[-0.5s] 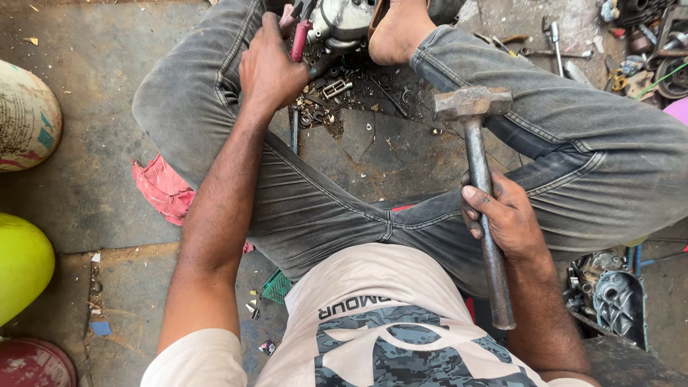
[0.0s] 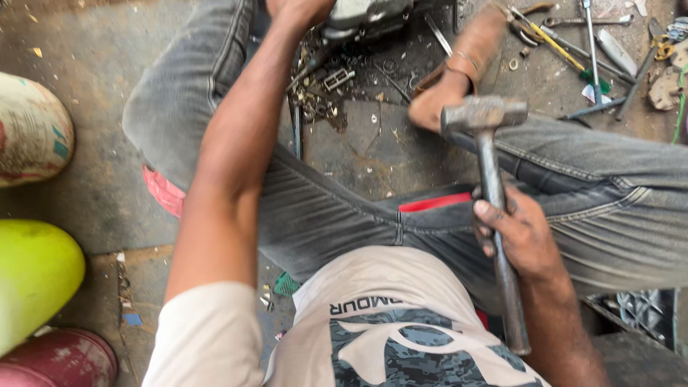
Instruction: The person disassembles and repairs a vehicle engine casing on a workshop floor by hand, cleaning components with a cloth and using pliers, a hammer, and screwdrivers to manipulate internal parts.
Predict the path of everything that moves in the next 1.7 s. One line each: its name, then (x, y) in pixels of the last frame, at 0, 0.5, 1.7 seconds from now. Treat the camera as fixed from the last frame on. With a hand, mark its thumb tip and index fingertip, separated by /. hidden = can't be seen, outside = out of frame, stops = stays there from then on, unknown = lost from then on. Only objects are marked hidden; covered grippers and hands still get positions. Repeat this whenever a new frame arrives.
metal sledge hammer: (493, 196) (499, 187) (508, 197)
grey metal engine casing: (368, 8) (387, 9) (382, 39)
right hand: (478, 204)/(474, 201) (486, 195)/(482, 191) (493, 202)/(488, 196)

